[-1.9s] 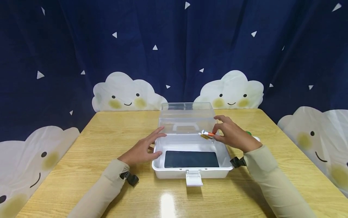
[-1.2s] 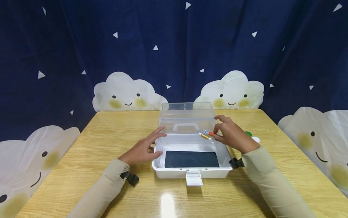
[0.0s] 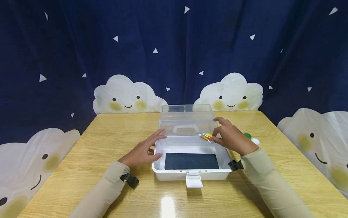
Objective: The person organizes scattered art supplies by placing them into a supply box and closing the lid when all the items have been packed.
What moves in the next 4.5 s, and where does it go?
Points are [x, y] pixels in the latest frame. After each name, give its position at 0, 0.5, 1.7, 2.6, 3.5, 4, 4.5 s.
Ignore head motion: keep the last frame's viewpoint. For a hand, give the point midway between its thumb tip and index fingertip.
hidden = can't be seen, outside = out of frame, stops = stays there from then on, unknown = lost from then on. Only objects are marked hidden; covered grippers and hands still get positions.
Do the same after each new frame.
right hand: [214, 139] [214, 138] [220, 132] [229, 129] [233, 131] [235, 132] [236, 134]

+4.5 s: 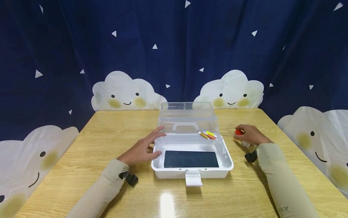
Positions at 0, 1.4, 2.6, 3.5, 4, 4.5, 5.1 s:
red-lidded paint jar: [239, 134] [239, 134] [236, 130] [233, 123] [228, 118] [222, 113] [216, 109]
right hand: [236, 133] [237, 136] [234, 130] [231, 124] [226, 120] [221, 115] [215, 111]

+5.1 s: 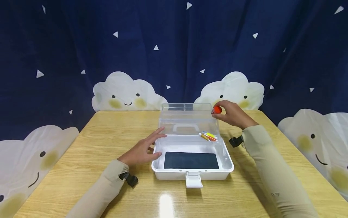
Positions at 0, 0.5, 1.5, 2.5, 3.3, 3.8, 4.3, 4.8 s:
red-lidded paint jar: [216, 110] [213, 110] [212, 112] [211, 115] stops
right hand: [215, 113] [211, 114] [211, 117] [210, 116] [210, 115] [210, 116] [216, 116] [223, 120]

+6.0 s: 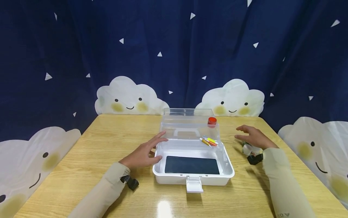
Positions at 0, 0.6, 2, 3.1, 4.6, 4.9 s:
green-lidded paint jar: [246, 144] [246, 144] [245, 144] [244, 142] [242, 134] [239, 130]
right hand: [236, 132] [240, 134] [245, 141] [244, 141] [242, 131] [239, 127]

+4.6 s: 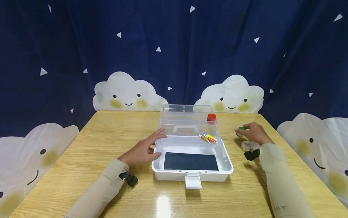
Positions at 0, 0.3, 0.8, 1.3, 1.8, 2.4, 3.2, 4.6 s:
green-lidded paint jar: [241, 131] [238, 127] [233, 123] [229, 117] [225, 113] [220, 110] [209, 111] [200, 116]
right hand: [241, 128] [238, 124] [233, 120] [229, 115] [224, 114] [218, 111] [208, 113] [199, 118]

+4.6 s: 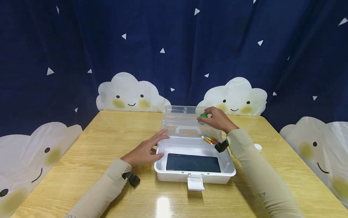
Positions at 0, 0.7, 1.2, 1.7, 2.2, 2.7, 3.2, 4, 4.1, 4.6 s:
right hand: [202, 119] [199, 121] [199, 120] [201, 117] [211, 118] [225, 122] [237, 131] [245, 142] [246, 143] [246, 148]

